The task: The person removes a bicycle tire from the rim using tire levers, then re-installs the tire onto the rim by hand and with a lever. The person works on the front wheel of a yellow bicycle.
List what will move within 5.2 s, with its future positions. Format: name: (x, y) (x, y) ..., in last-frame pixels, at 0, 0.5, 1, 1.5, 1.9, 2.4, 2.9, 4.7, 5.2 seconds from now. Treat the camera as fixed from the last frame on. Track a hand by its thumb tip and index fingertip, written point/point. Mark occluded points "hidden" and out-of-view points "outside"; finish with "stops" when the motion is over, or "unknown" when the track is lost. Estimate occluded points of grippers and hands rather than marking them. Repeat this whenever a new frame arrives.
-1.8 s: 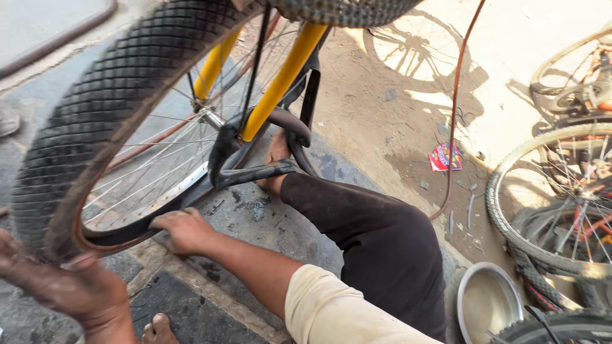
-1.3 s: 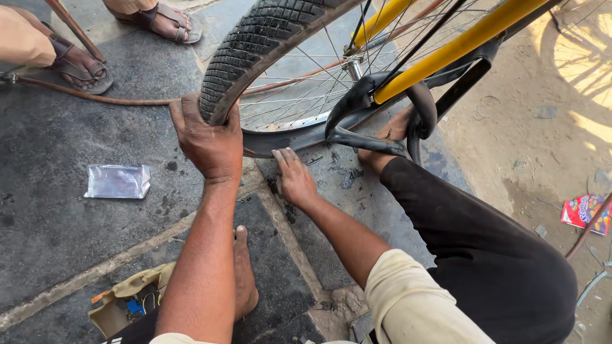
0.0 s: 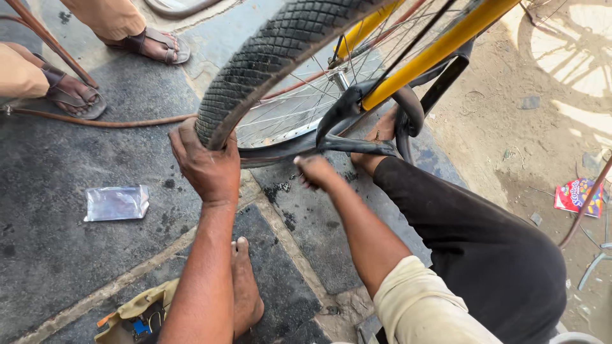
bicycle front wheel with black treaded tire: (320, 76) (311, 69) (318, 71) (292, 69) (290, 69) (299, 67) (310, 71) (334, 73) (334, 73)
black rubber inner tube: (382, 119) (393, 104) (414, 104) (424, 106) (417, 107) (424, 106) (416, 103) (293, 48) (355, 66)
left hand: (235, 126)/(198, 117) (203, 176)/(186, 171) (258, 54)/(205, 5) (216, 156)/(184, 152) (228, 180)/(203, 161) (208, 120)/(165, 108) (239, 119)/(191, 97) (77, 113)/(37, 108) (198, 123)/(169, 123)
right hand: (293, 155)/(295, 175) (343, 111)/(346, 107) (322, 106)/(324, 106) (323, 110)/(324, 110) (316, 115)/(317, 111) (325, 114)/(323, 111) (321, 116)/(321, 111) (409, 53)/(423, 33) unknown

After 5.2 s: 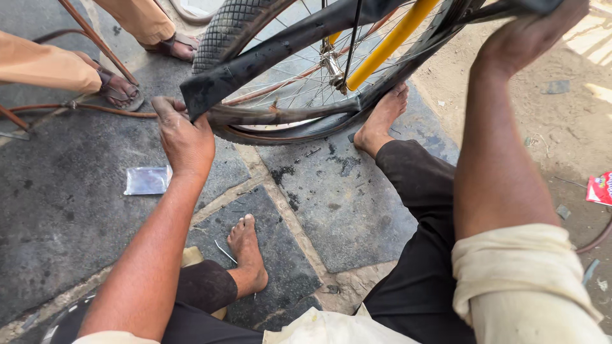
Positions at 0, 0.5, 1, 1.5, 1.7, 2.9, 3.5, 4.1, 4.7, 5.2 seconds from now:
black rubber inner tube: (311, 38) (314, 79) (327, 82) (334, 96) (319, 93) (322, 98) (321, 96) (322, 96) (329, 97) (333, 99)
left hand: (205, 104)/(180, 103) (230, 131)/(215, 123) (237, 135)/(226, 125) (256, 184)/(261, 150) (243, 172)/(254, 144) (245, 162)/(241, 152) (243, 160)/(239, 148) (240, 159)/(239, 146) (267, 180)/(248, 175) (253, 144)/(243, 148)

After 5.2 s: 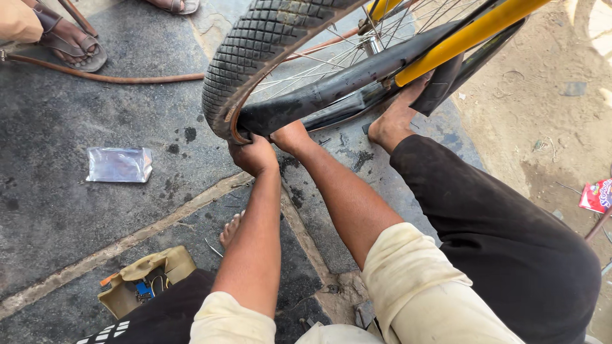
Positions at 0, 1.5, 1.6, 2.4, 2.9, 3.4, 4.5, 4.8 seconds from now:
bicycle front wheel with black treaded tire: (349, 48) (352, 61) (349, 63) (356, 55) (364, 45) stops
black rubber inner tube: (349, 81) (352, 59) (351, 63) (357, 69) (372, 68) stops
left hand: (249, 127)/(237, 130) (236, 130)/(224, 110) (222, 128)/(222, 105) (225, 84)/(241, 83) (230, 82)/(248, 81) (226, 81)/(247, 81) (228, 83)/(245, 81) (231, 81)/(247, 82)
right hand: (256, 124)/(258, 117) (264, 105)/(265, 100) (267, 126)/(270, 121) (271, 132)/(270, 132) (266, 108)/(266, 104) (267, 111)/(265, 106) (281, 135)/(267, 114) (274, 126)/(264, 116)

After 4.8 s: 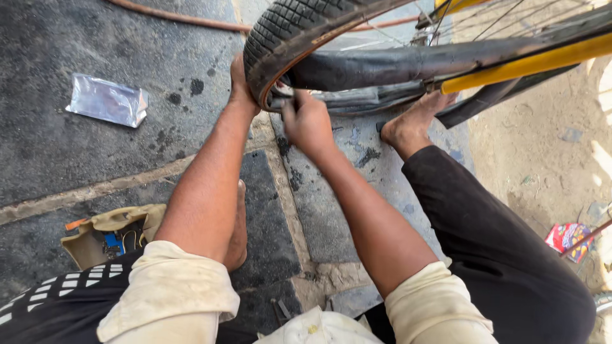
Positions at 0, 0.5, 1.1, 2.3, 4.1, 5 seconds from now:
black rubber inner tube: (406, 65) (403, 68) (405, 67) (413, 70) (453, 14) (445, 12)
left hand: (254, 40)/(270, 46) (247, 38)/(265, 44) (245, 34)/(270, 42) (245, 36)/(270, 46) (289, 122)/(295, 102) (265, 108)/(260, 86)
right hand: (291, 101)/(283, 87) (298, 103)/(290, 89) (291, 105)/(282, 85) (295, 106)/(294, 106) (389, 92)/(404, 85) (281, 115)/(278, 94)

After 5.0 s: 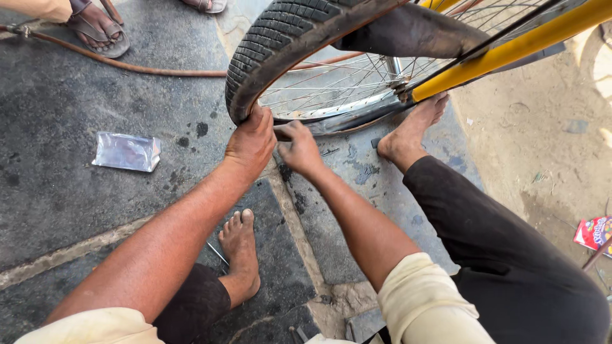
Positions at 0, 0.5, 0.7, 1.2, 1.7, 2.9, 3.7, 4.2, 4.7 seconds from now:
bicycle front wheel with black treaded tire: (373, 57) (384, 59) (385, 59) (389, 51) (382, 62) (395, 46) (409, 56) (399, 59) (393, 54)
black rubber inner tube: (416, 33) (418, 48) (424, 48) (383, 117) (379, 120) (368, 123) stops
left hand: (264, 140)/(257, 121) (271, 156)/(242, 132) (270, 123)/(256, 110) (308, 88)/(274, 46) (264, 97)/(248, 85) (297, 67)/(258, 45) (326, 66)/(282, 64) (317, 82)/(280, 58) (275, 101)/(249, 65)
right hand: (281, 144)/(276, 126) (306, 148)/(301, 127) (308, 144)/(301, 127) (274, 149)/(269, 130) (310, 146)/(307, 134) (303, 150)/(300, 135) (285, 148)/(282, 137) (276, 138)/(279, 128) (295, 140)/(296, 119)

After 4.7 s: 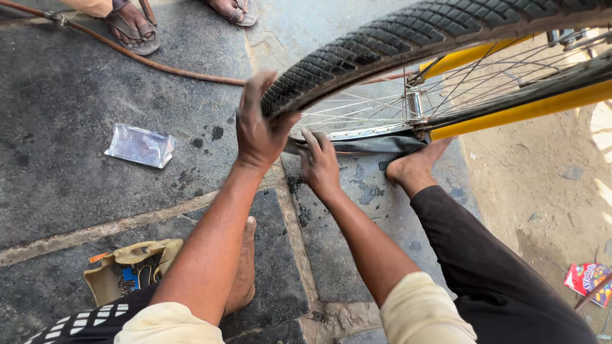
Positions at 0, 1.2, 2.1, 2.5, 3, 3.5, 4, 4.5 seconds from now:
bicycle front wheel with black treaded tire: (411, 86) (412, 87) (430, 90) (425, 93) (420, 95) (404, 98) (415, 86) (408, 91)
black rubber inner tube: (373, 145) (367, 148) (366, 149) (371, 149) (364, 150) (365, 149) (358, 151) (363, 150)
left hand: (300, 116)/(277, 80) (324, 111)/(291, 91) (421, 84)/(359, 52) (404, 96)/(347, 52) (377, 105)/(337, 46) (281, 150)/(268, 135) (335, 104)/(299, 79) (300, 106)/(287, 87)
right hand: (305, 154)/(308, 134) (286, 148)/(294, 138) (295, 177)/(291, 159) (290, 151)/(296, 137) (284, 153)/(285, 140) (327, 171)/(321, 153) (279, 160)/(276, 144) (282, 150)/(294, 131)

